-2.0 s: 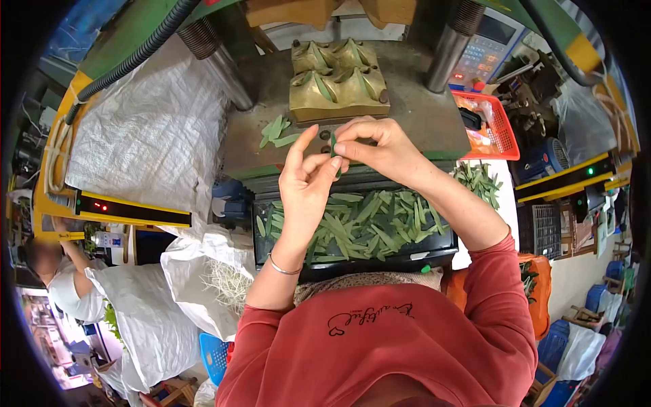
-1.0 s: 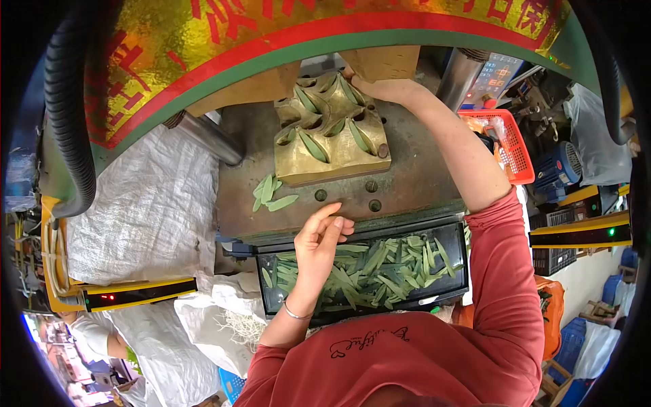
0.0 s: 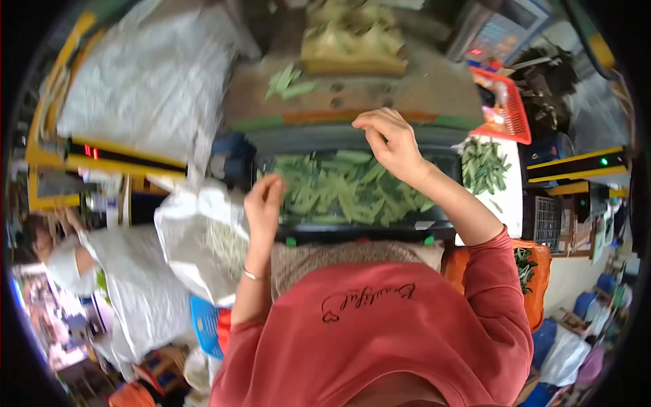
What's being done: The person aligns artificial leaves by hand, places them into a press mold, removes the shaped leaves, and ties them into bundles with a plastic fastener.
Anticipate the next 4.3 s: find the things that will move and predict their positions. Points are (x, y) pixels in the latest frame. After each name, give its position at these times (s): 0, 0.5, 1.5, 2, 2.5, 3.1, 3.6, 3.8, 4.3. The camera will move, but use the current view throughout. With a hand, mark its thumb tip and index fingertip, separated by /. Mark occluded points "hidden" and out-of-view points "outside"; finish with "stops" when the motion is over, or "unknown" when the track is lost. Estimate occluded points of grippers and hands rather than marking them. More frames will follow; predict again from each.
narrow green artificial leaf: hidden hidden hidden hidden hidden (355, 110) (345, 148) (371, 118) (363, 101)
left hand: (279, 186)/(279, 177) (267, 197)/(262, 190) (309, 168)/(310, 177) (322, 157)/(323, 168) (333, 123)/(325, 102) (359, 156)/(339, 122) (343, 141)/(349, 141) (319, 121)/(327, 120) (332, 134)/(334, 138)
right hand: (372, 129)/(359, 123) (338, 185)/(329, 185) (326, 187)/(324, 194) (327, 199)/(329, 197) (335, 194)/(340, 190) (364, 131)/(359, 139) (353, 129)/(352, 134) (386, 98)/(381, 102) (372, 89)/(374, 85)

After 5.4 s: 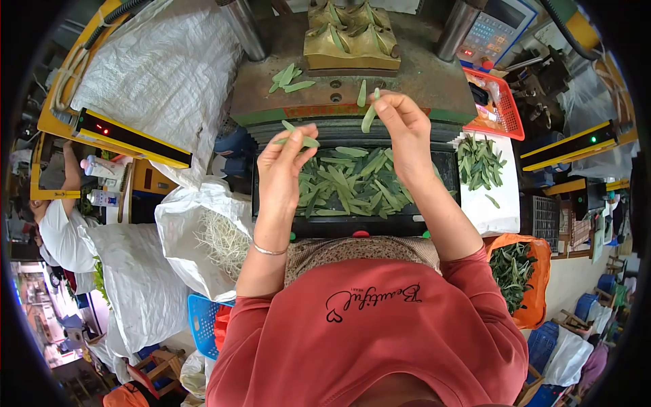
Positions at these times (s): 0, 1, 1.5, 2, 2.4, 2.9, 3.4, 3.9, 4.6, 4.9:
narrow green artificial leaf: (369, 115) (344, 143) (330, 72) (322, 35) stops
narrow green artificial leaf: (301, 135) (329, 160) (323, 94) (326, 89) (323, 88) (357, 89) (360, 105) (382, 105) (368, 107) (371, 96)
narrow green artificial leaf: (282, 140) (312, 151) (310, 96) (311, 94) (310, 91) (322, 104) (328, 121) (332, 121) (346, 118) (343, 115)
left hand: (314, 134)/(319, 132) (330, 157)/(340, 156) (323, 90)/(327, 88) (325, 85)/(327, 86) (324, 83)/(328, 84) (336, 98)/(344, 100) (348, 120)/(354, 123) (355, 122)/(359, 120) (367, 119)/(366, 123) (363, 119)/(362, 124)
right hand: (368, 110)/(365, 109) (358, 132)/(349, 129) (353, 12)/(351, 10) (346, 23)/(338, 23) (341, 25)/(335, 24) (375, 76)/(371, 81) (374, 101)/(369, 101) (383, 109)/(379, 110) (367, 113)/(366, 115) (374, 110)/(373, 109)

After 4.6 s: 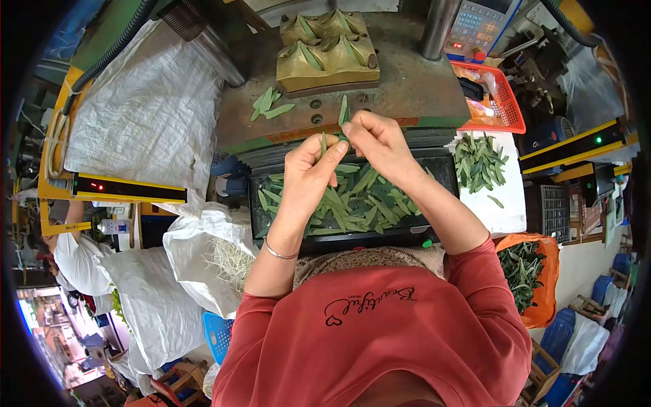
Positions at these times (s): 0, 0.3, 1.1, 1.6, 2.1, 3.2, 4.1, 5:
narrow green artificial leaf: (343, 133) (342, 125) (334, 42) (332, 40) (332, 40) hidden hidden hidden
narrow green artificial leaf: (323, 144) (321, 142) (326, 114) stops
white branched plastic stem: hidden hidden hidden hidden hidden hidden outside (321, 14)
left hand: (342, 147)/(342, 151) (339, 146)/(339, 152) (323, 106)/(320, 96) (280, 60)/(286, 53) outside outside (286, 6)/(295, 6) (317, 37)/(327, 42)
right hand: (343, 138)/(343, 141) (348, 137)/(347, 136) (361, 35)/(355, 37) (370, 10)/(358, 8) outside outside (351, 17)/(347, 26) outside

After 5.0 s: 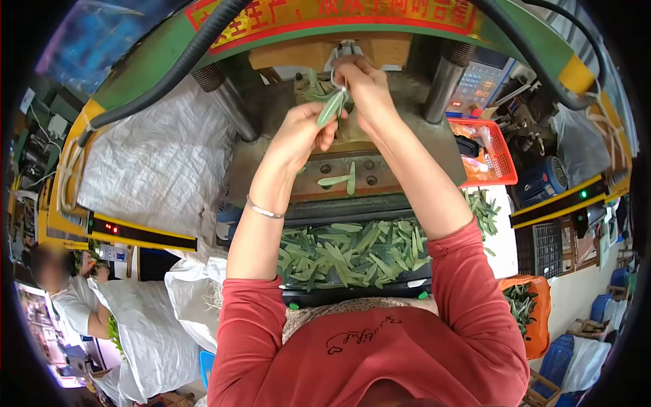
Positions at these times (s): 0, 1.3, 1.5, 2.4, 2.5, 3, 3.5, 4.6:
white branched plastic stem: (341, 88) (399, 264) (400, 258) (341, 280) (334, 275) (234, 263) hidden hidden
bunch of shaped green leaves: (331, 109) (397, 272) (390, 267) (355, 315) (357, 316) (448, 314) hidden hidden
left hand: (336, 112)/(344, 117) (293, 303)/(286, 311) (309, 300)/(302, 303) (339, 279)/(342, 274) (332, 271)/(338, 268) (230, 267)/(236, 271) (214, 279)/(210, 274) (227, 116)/(226, 112)
right hand: (339, 65)/(332, 68) (411, 274)/(412, 272) (409, 272)/(410, 270) (345, 310)/(340, 306) (348, 308)/(344, 307) (425, 297)/(422, 299) (526, 305)/(527, 306) (377, 250)/(374, 246)

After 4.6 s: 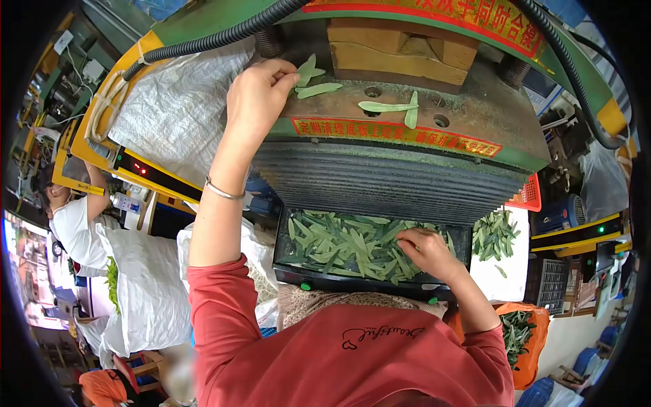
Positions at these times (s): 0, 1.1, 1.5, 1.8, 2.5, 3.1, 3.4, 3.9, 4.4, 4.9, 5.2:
small stack of flat green leaves: (302, 73) (376, 219) (360, 197) (367, 183) (363, 180) (360, 174) (367, 181) (348, 191) (364, 176) (359, 169) (367, 185)
broad green artificial leaf: hidden hidden (412, 126) (396, 106) (400, 115) hidden hidden hidden (396, 103) stops
left hand: (290, 80)/(288, 76) (369, 217)/(371, 216) (354, 195)/(358, 196) (357, 177)/(362, 178) (353, 175)/(358, 175) (351, 173)/(353, 165) (357, 177)/(362, 171) (349, 190)/(355, 184) (353, 175)/(355, 170) (347, 167)/(350, 164) (357, 181)/(360, 176)
right hand: (405, 244)/(402, 239) (384, 212)/(383, 214) (419, 124)/(418, 124) (402, 96)/(404, 92) (398, 97)/(400, 94) (389, 116)/(389, 114) (379, 170)/(379, 168) (355, 195)/(357, 195) (403, 101)/(406, 98) (396, 98)/(398, 92) (364, 172)/(365, 165)

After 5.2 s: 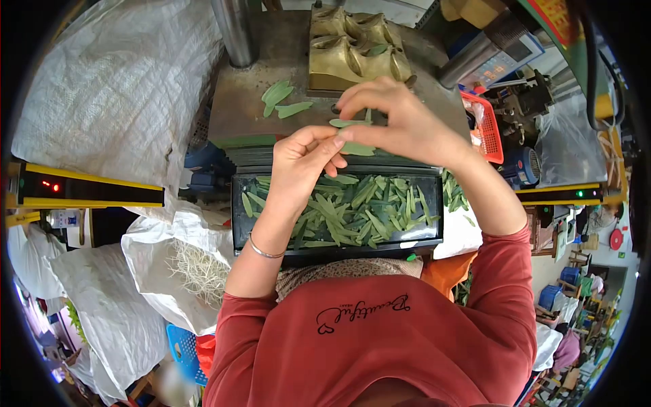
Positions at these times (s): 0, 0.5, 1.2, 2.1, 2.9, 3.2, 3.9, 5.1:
small stack of flat green leaves: (355, 148) (340, 124) (330, 115) (332, 124) (309, 122) (307, 115) hidden (371, 149)
green artificial leaf: hidden hidden hidden hidden (321, 6) (322, 14) (324, 13) (333, 18)
left hand: (341, 142)/(342, 136) (327, 122)/(328, 120) (315, 116)/(316, 109) (315, 126)/(319, 124) (294, 128)/(296, 122) (294, 117)/(297, 112) unknown
right hand: (353, 131)/(353, 122) (385, 7)/(389, 13) (383, 26)/(380, 28) (382, 69)/(381, 57) (333, 5)/(338, 7) (329, 11)/(333, 13) (326, 9)/(337, 9) (382, 137)/(381, 134)

